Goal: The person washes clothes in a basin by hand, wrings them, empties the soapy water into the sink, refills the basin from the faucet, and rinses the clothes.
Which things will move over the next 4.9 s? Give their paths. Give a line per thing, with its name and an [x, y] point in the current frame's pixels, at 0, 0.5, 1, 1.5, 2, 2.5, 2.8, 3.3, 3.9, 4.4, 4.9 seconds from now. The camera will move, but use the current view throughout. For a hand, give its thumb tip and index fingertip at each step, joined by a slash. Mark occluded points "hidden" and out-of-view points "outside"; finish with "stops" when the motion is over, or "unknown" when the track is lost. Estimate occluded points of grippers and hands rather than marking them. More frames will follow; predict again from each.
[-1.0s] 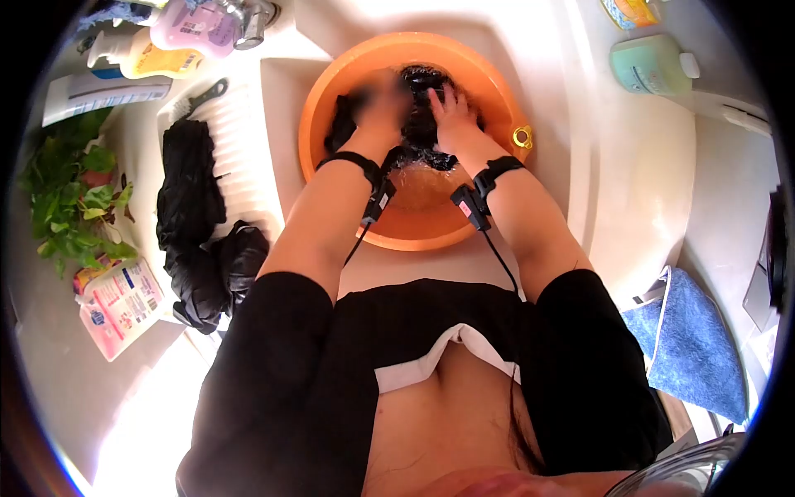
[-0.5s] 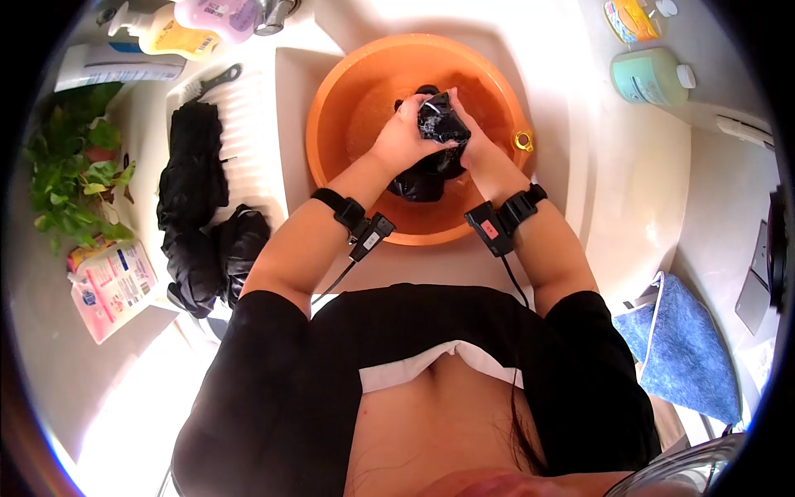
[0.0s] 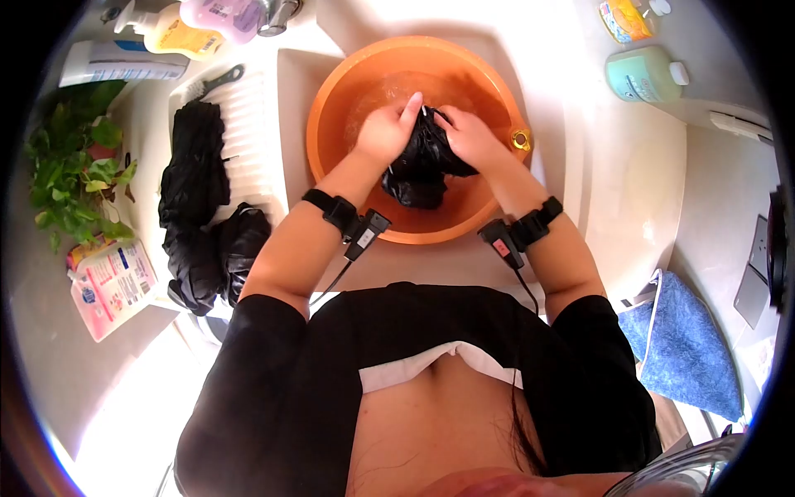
black garment with white piping: [422, 159] [417, 146] [419, 132] [408, 130] [416, 143] [418, 161] [413, 146] [416, 154] [417, 171] [422, 152] [419, 148]
left hand: [423, 102]/[410, 108] [412, 133]/[393, 111] [413, 124]/[382, 76] [414, 160]/[417, 99] [454, 144]/[433, 98] [410, 113]/[394, 114] [389, 141]/[403, 88] [399, 135]/[413, 99] [453, 153]/[443, 140] [417, 138]/[405, 88] [405, 118]/[399, 97]
right hand: [431, 119]/[438, 121] [451, 137]/[462, 101] [469, 138]/[484, 107] [431, 164]/[438, 105] [463, 94]/[426, 102] [439, 126]/[439, 138] [436, 127]/[453, 94] [426, 134]/[435, 104] [446, 136]/[433, 134] [450, 130]/[449, 98] [436, 114]/[441, 106]

